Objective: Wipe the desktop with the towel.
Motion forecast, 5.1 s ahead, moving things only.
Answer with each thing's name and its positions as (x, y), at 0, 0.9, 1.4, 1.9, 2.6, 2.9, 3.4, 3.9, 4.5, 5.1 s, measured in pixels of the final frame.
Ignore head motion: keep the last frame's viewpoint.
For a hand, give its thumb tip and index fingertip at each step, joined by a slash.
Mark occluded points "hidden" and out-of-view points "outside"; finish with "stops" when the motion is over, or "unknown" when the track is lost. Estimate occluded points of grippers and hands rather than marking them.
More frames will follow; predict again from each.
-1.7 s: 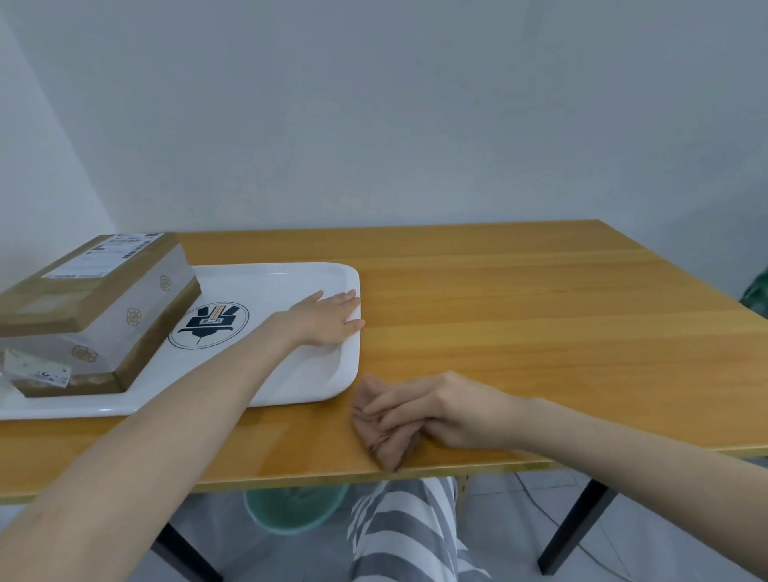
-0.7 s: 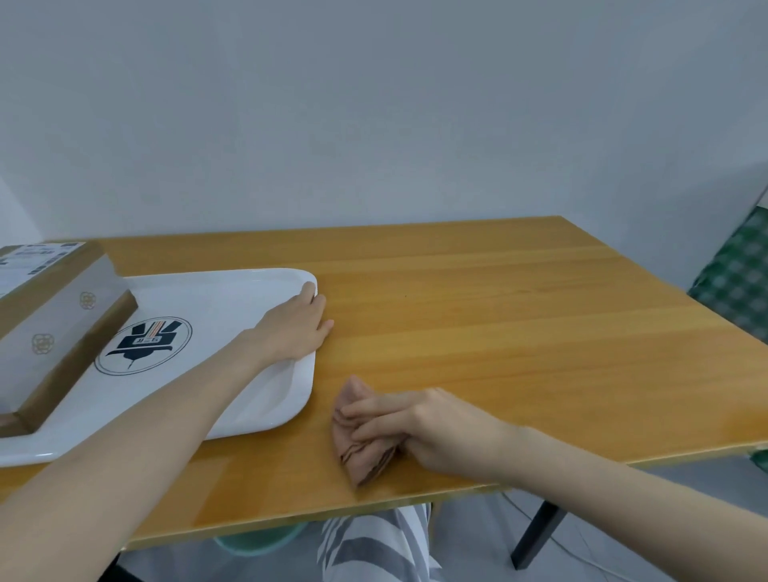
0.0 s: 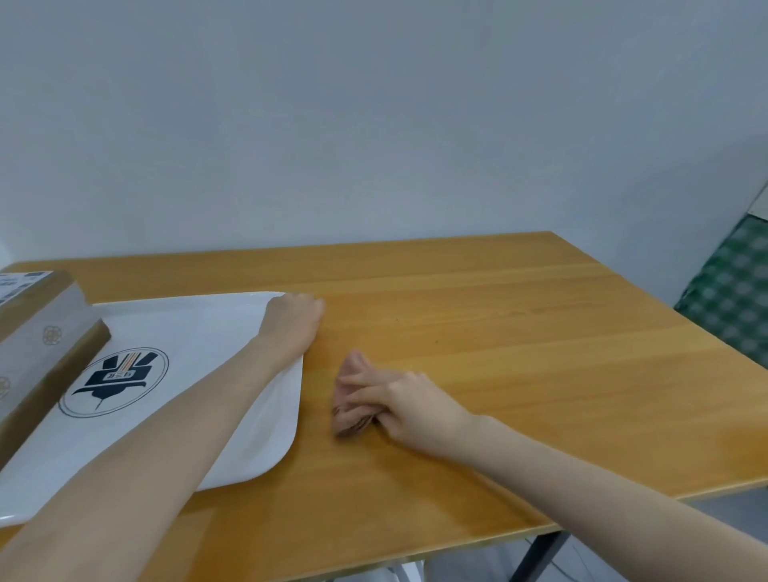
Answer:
small pinkish-brown towel: (354, 396) (400, 306) (437, 338) (455, 324) (430, 346) (432, 360) (427, 314) (484, 343) (463, 335) (498, 326)
right hand: (382, 406)/(342, 403) (430, 310)/(393, 310) (463, 337)/(432, 339) (463, 303)/(444, 307) (422, 345)/(417, 324) (435, 379)/(413, 357) (423, 317)/(417, 303) (500, 346)/(464, 351) (474, 342)/(446, 335) (497, 322)/(479, 313)

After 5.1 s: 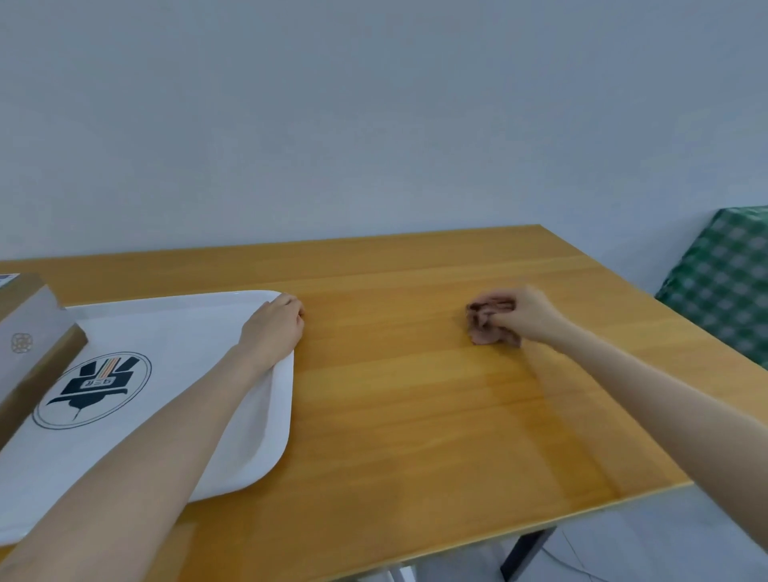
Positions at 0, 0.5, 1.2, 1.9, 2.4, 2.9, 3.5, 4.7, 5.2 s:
small pinkish-brown towel: (491, 322) (585, 436) (617, 437) (518, 322) (365, 306) (309, 304) (435, 286) (316, 311) (398, 304)
left hand: (293, 310)/(301, 310) (292, 309)/(299, 308) (290, 309)/(296, 308) (289, 313)/(288, 315) (289, 295)/(283, 304) (298, 299)/(287, 296) (290, 299)/(282, 297) (287, 301)/(285, 305) (284, 300)/(281, 304)
right hand: (489, 317)/(472, 309) (595, 461)/(558, 441) (621, 450)/(581, 425) (524, 312)/(513, 299) (368, 302)/(366, 283) (306, 305)/(305, 292) (440, 284)/(432, 273) (321, 310)/(320, 300) (408, 310)/(388, 294)

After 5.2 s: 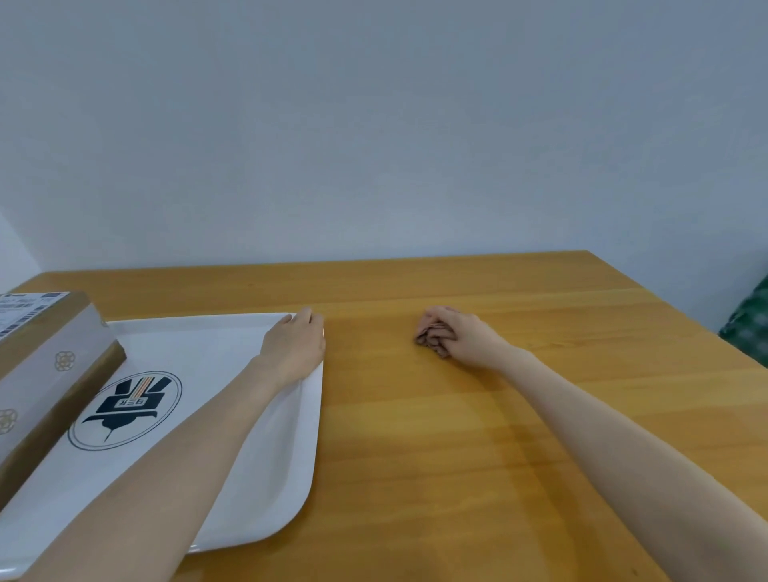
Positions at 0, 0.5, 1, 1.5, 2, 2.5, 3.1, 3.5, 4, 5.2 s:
small pinkish-brown towel: (433, 335) (533, 327) (403, 336) (342, 354) (526, 338) (561, 373) (518, 361) (499, 358) (460, 374) (379, 350)
left hand: (316, 325)/(312, 329) (316, 324)/(316, 325) (316, 327)/(316, 330) (308, 333)/(317, 331) (302, 333)/(317, 325) stops
right hand: (443, 342)/(423, 324) (545, 327)/(534, 312) (405, 338)/(405, 325) (347, 360)/(343, 339) (537, 340)/(525, 321) (572, 379)/(544, 346) (524, 368)/(502, 340) (505, 362)/(484, 344) (473, 384)/(444, 353) (389, 352)/(372, 333)

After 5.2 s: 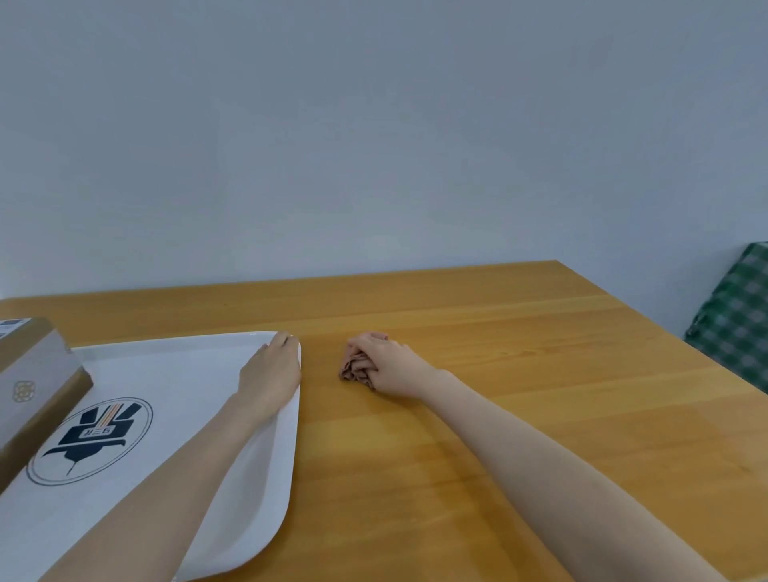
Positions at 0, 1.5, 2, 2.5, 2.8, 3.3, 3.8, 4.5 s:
small pinkish-brown towel: (358, 365) (325, 521) (482, 426) (549, 367) (497, 342) (350, 339) (360, 332) (520, 337)
left hand: (278, 355)/(292, 344) (317, 411)/(305, 374) (297, 407)/(301, 375) (300, 383)/(302, 388) (307, 367)/(307, 344) (292, 345)/(287, 348) (304, 346)/(288, 339) (304, 354)/(286, 326)
right hand: (367, 366)/(350, 349) (351, 530)/(303, 484) (495, 434)/(467, 392) (556, 365)/(550, 357) (504, 345)/(504, 333) (352, 336)/(356, 324) (363, 339)/(355, 322) (533, 335)/(515, 325)

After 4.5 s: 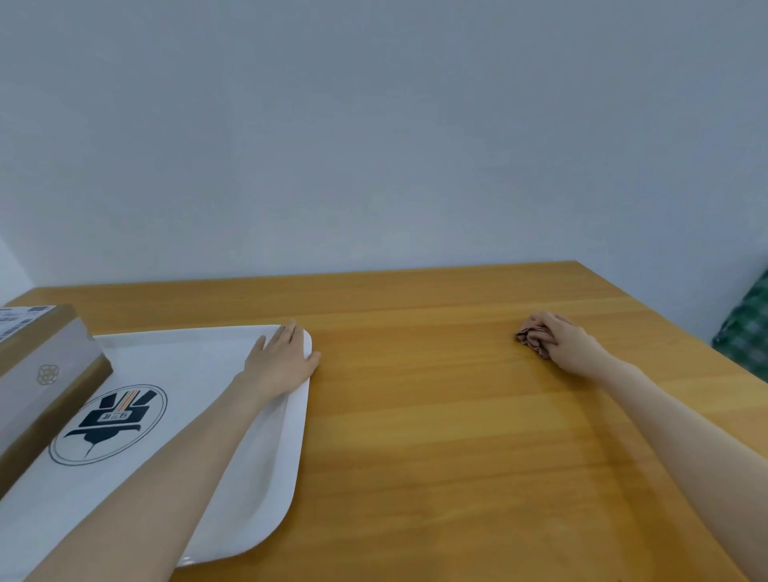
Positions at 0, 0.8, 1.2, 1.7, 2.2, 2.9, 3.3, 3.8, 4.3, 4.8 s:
small pinkish-brown towel: (534, 337) (443, 359) (344, 371) (332, 347) (472, 332) (397, 352) (340, 384) (556, 365) (567, 375) (366, 390)
left hand: (315, 347)/(298, 320) (322, 355)/(304, 332) (315, 335)/(304, 352) (311, 330)/(305, 333) (311, 328)/(304, 331) (308, 353)/(304, 329) (304, 360)/(299, 336) (303, 362)/(298, 339) (302, 367)/(297, 344) (286, 373)/(298, 350)
right hand: (548, 336)/(530, 324) (448, 361)/(441, 342) (351, 372)/(343, 353) (335, 352)/(335, 340) (474, 335)/(467, 319) (401, 354)/(405, 341) (344, 382)/(346, 356) (566, 367)/(555, 353) (577, 374)/(571, 357) (365, 393)/(374, 374)

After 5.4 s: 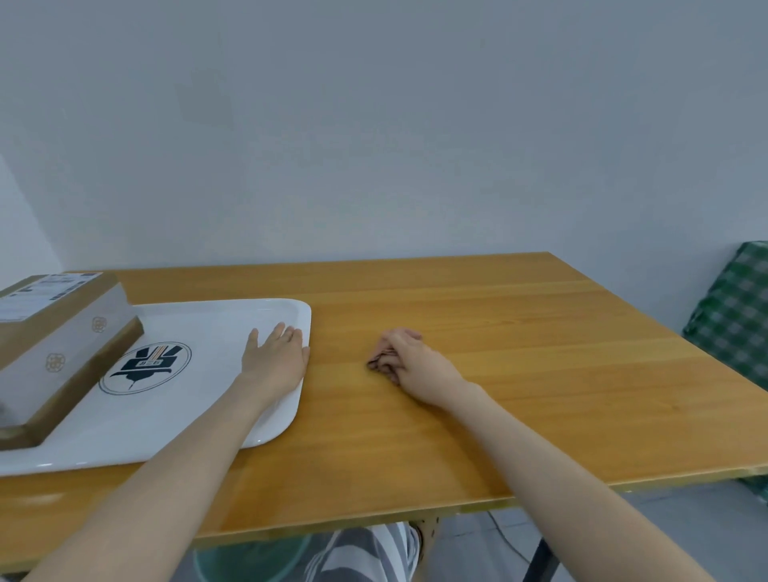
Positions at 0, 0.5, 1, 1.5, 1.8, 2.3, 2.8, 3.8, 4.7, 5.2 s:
small pinkish-brown towel: (385, 359) (545, 355) (565, 400) (511, 349) (508, 406) (610, 521) (566, 423) (392, 347) (320, 372) (318, 431)
left hand: (302, 343)/(296, 325) (298, 344)/(294, 327) (297, 344)/(295, 326) (297, 344)/(294, 328) (298, 344)/(294, 327) (298, 344)/(294, 327) (297, 345)/(295, 328) (297, 343)/(295, 328) (291, 341)/(293, 344) (294, 341)/(294, 331)
right hand: (388, 363)/(384, 340) (554, 352)/(544, 330) (579, 408)/(544, 386) (513, 345)/(502, 327) (517, 416)/(479, 393) (617, 493)/(586, 519) (581, 438)/(552, 438) (395, 343)/(382, 337) (329, 373)/(311, 350) (340, 435)/(301, 406)

